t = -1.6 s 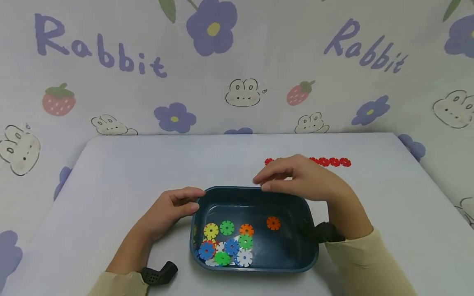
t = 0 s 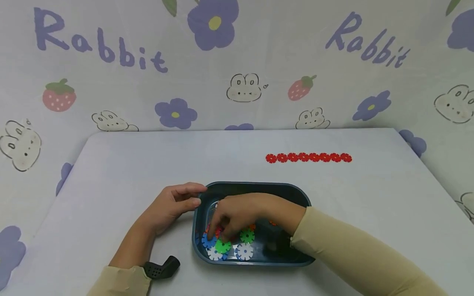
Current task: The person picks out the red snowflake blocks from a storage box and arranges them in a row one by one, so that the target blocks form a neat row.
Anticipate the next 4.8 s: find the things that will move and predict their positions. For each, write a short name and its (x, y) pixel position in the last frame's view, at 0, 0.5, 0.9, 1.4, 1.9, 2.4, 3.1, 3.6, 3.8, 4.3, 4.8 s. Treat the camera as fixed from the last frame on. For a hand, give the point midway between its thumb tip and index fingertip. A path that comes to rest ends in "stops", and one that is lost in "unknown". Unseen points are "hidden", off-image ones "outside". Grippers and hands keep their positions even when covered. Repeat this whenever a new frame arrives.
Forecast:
red snowflake block: hidden hidden hidden (212, 219) (213, 216) (214, 213) (220, 188) (309, 149) (346, 151) (360, 159) (357, 158)
right hand: (221, 229) (220, 211) (233, 219) (220, 215) (221, 213) (215, 204) (223, 186) (301, 149) (335, 150) (350, 155) (351, 157)

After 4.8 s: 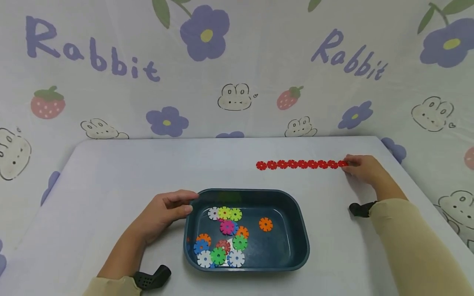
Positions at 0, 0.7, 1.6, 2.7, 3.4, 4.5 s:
red snowflake block: (223, 247) (223, 247) (223, 247) (221, 248) (219, 222) (241, 190)
right hand: (338, 163) (337, 161) (229, 214) (223, 240) (214, 219) (241, 189)

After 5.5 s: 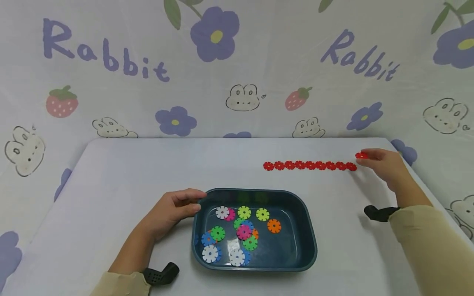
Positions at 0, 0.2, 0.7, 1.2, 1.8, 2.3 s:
red snowflake block: (361, 155) (365, 164) (366, 166) (362, 166) (361, 166) hidden
right hand: (351, 153) (355, 161) (357, 164) stops

